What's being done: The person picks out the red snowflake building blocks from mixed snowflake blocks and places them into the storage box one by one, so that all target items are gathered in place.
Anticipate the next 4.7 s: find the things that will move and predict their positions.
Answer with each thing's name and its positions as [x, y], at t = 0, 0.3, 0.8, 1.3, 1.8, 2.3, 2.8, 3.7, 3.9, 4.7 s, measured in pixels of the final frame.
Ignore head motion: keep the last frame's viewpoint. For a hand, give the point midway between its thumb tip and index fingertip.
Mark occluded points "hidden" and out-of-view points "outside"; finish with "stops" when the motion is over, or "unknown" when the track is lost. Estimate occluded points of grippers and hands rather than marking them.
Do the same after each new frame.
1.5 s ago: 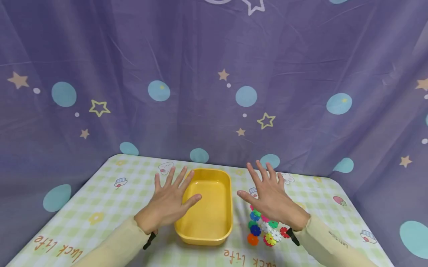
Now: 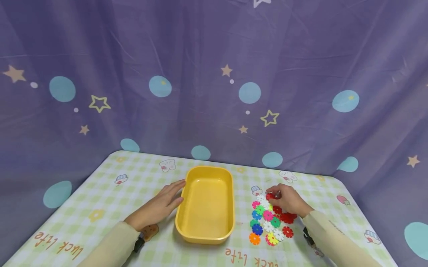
red snowflake block: [270, 197] [270, 197] [269, 196] [267, 195] [258, 185] [221, 211] [215, 225] [218, 231] stops
right hand: [263, 197] [263, 198] [262, 197] [261, 196] [250, 187] [214, 212] [209, 229] [252, 200] [264, 204] [263, 200]

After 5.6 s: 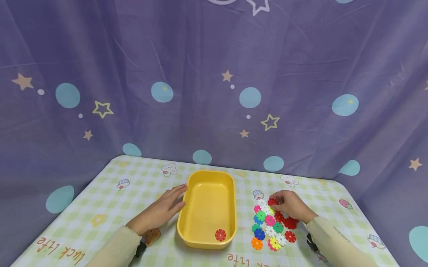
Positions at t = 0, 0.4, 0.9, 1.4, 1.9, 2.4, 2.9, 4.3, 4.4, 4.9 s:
red snowflake block: [272, 202] [264, 193] [225, 208] [219, 214] [218, 216] stops
red snowflake block: [277, 207] [277, 207] [277, 207] [277, 207] [277, 207] [277, 208] [277, 208] [255, 199] [243, 201] [219, 204]
right hand: [264, 203] [255, 196] [218, 210] [212, 219] [212, 219] [237, 199] [271, 209] [249, 202] [238, 204] [214, 205]

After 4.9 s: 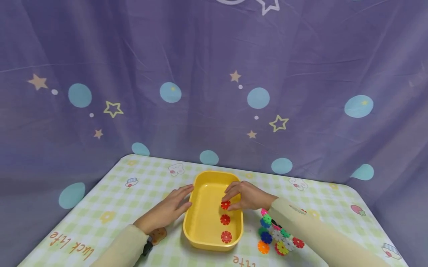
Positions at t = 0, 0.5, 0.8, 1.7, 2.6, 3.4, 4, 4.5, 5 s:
red snowflake block: [298, 228] [298, 228] [298, 228] [298, 228] [299, 227] [234, 194] [223, 199] stops
right hand: [220, 206] [217, 210] [218, 210] [255, 194] [291, 228] [229, 197] [217, 197] [217, 201] [225, 200]

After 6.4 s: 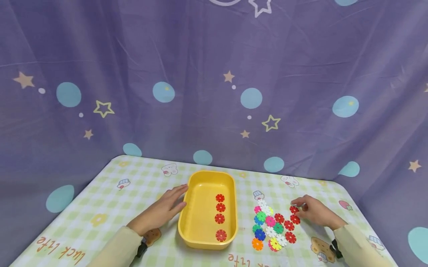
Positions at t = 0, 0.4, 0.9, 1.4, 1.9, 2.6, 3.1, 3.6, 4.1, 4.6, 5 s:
red snowflake block: [294, 209] [294, 210] [294, 205] [270, 185] [244, 177] [216, 188] [216, 188] [216, 188] [220, 189] stops
right hand: [289, 210] [289, 212] [287, 203] [263, 187] [236, 179] [210, 189] [210, 188] [211, 192] [215, 188] [268, 211] [273, 219]

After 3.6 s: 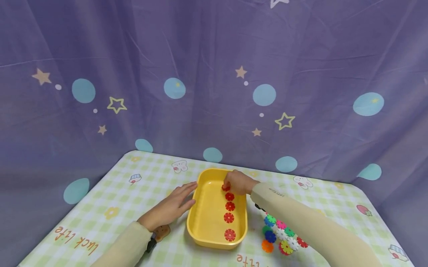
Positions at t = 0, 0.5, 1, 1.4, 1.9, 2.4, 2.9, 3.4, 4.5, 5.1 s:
red snowflake block: [291, 220] [291, 220] [291, 220] [291, 220] [293, 219] [295, 218] [258, 209] [215, 225] [209, 230] [209, 230]
right hand: [220, 191] [225, 187] [279, 212] [285, 221] [284, 220] [285, 218] [252, 211] [209, 227] [284, 212] [301, 224]

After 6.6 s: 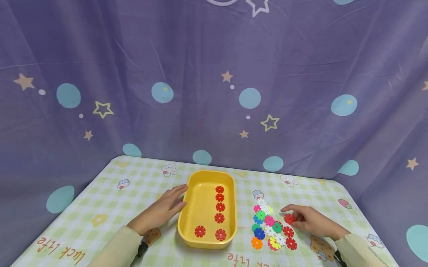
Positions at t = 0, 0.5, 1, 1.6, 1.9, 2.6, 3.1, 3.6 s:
red snowflake block: [290, 219] [284, 210] [230, 202] [203, 215] stops
right hand: [281, 219] [275, 212] [222, 205] [196, 220] [194, 218] [269, 223] [282, 233] [279, 226]

